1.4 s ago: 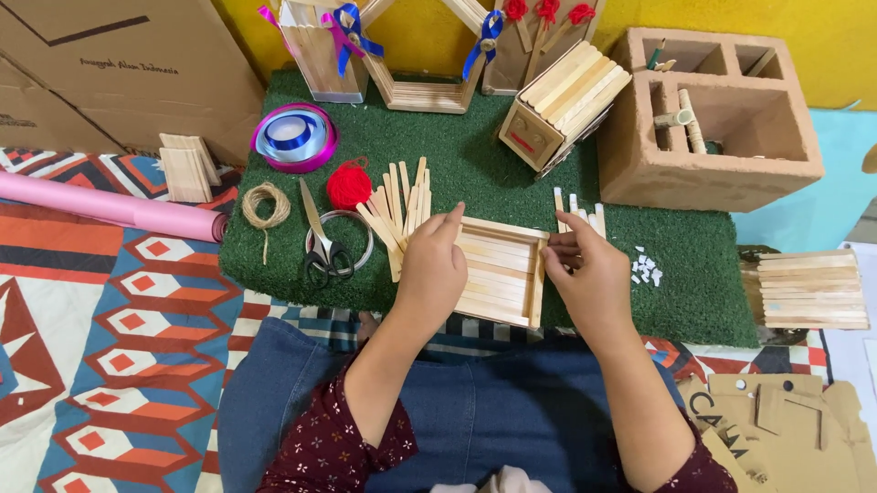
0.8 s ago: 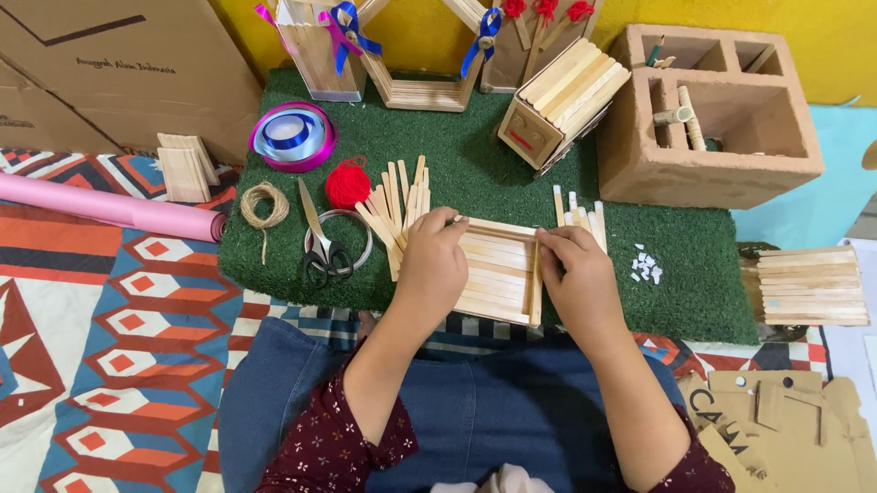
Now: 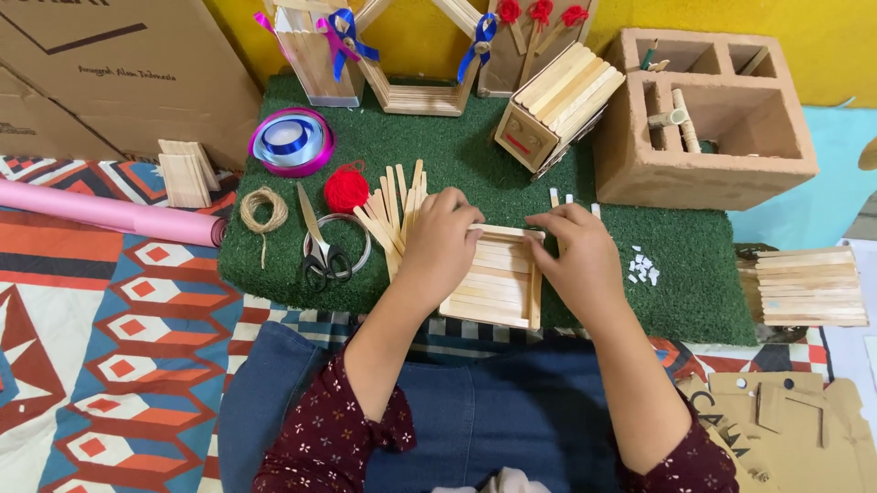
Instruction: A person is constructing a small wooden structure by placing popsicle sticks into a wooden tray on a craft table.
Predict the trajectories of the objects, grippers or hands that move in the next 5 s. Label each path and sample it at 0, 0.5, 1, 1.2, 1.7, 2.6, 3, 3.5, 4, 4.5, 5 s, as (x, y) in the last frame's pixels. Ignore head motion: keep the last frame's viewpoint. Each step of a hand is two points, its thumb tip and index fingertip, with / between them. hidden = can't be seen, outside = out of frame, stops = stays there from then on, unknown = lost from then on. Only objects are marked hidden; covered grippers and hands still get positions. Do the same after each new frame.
popsicle stick with white tape tips: hidden hidden hidden hidden hidden (497, 351) (498, 377) (502, 364) stops
left hand: (477, 236)/(479, 225) (481, 229)/(478, 231) (440, 233)/(459, 219) (440, 246)/(462, 227) (446, 251)/(449, 205) (498, 352)/(507, 320) (503, 370)/(513, 337) (501, 376)/(514, 340) stops
right hand: (535, 240)/(528, 221) (527, 244)/(520, 232) (556, 254)/(534, 233) (554, 262)/(531, 240) (616, 261)/(616, 253) (503, 386)/(509, 376) (514, 365)/(516, 349) (514, 366)/(515, 348) (513, 367)/(513, 352) (514, 368)/(518, 357) (518, 366)/(512, 348)

